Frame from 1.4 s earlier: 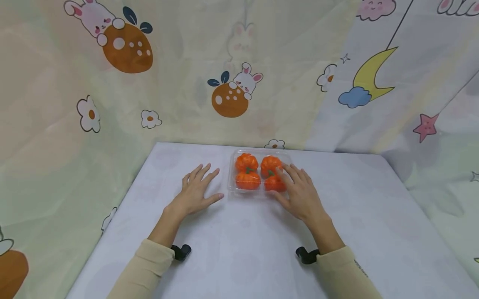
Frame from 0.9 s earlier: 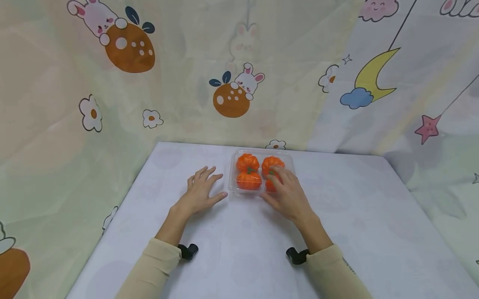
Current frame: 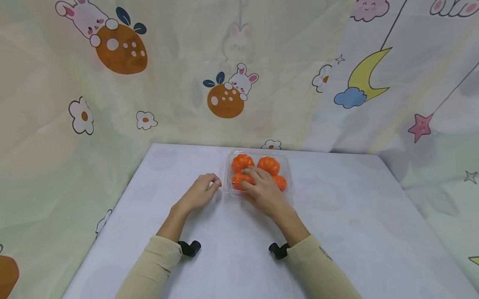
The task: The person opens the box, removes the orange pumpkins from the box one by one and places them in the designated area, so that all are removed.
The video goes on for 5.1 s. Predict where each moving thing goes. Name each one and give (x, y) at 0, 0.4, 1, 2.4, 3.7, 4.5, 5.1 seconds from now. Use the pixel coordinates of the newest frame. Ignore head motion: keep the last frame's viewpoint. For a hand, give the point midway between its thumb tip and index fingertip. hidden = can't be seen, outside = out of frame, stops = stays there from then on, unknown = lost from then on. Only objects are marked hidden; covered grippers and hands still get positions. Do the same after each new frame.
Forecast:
right hand: (243, 192) (239, 194) (236, 192) (235, 191) (238, 175) (241, 180) (263, 182)

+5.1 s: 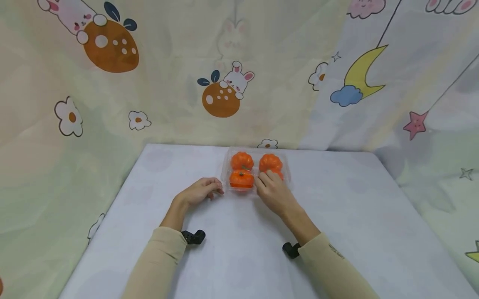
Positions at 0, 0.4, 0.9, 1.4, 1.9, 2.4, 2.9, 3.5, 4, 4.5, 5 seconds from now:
left hand: (221, 189) (222, 190) (220, 190) (218, 191) (218, 186) (220, 188) (221, 189) (221, 190) (219, 189) (219, 194) (217, 197)
right hand: (260, 183) (271, 186) (284, 186) (284, 184) (282, 186) (283, 188) (281, 186) (281, 180) (291, 172) (295, 154) (297, 143)

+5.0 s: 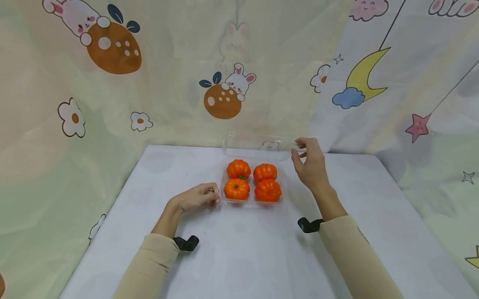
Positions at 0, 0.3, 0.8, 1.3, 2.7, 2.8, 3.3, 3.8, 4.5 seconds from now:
clear plastic clamshell box: (252, 180) (254, 182) (253, 185) (253, 189) stops
left hand: (217, 199) (218, 200) (218, 204) (217, 209) (216, 204) (216, 201) (217, 203) (218, 209) (219, 210)
right hand: (298, 146) (295, 143) (289, 150) (288, 159) (284, 167) (284, 168) (287, 173) (286, 181) (281, 194)

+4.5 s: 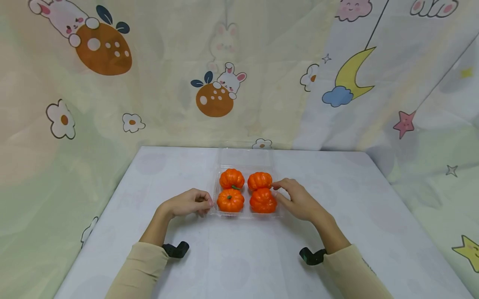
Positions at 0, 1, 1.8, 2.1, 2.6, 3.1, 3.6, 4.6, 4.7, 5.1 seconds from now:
small orange pumpkin: (263, 201) (260, 203) (259, 202) (258, 201) (261, 184) (272, 174) (285, 170) (305, 174) (306, 174) (308, 176)
right hand: (274, 192) (265, 196) (260, 200) (261, 199) (267, 184) (276, 176) (291, 172) (311, 176) stops

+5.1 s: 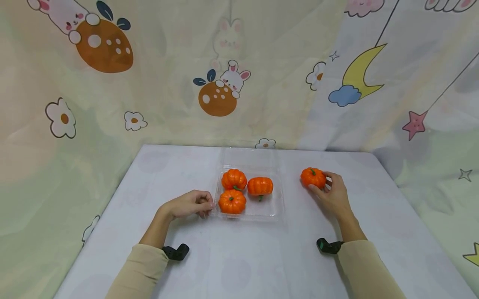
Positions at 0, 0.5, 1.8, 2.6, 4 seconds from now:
right hand: (319, 180) (322, 176) (274, 184) (263, 193) (262, 194)

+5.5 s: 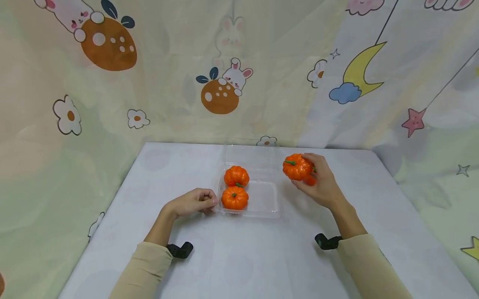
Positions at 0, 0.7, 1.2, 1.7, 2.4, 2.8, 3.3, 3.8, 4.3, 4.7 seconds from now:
small orange pumpkin: (297, 167) (318, 171) (333, 172) (343, 173) (344, 182) (342, 188) stops
right hand: (300, 170) (323, 173) (338, 175) (348, 175) (350, 184) (348, 190) (347, 189) (342, 186) (336, 179) (330, 176)

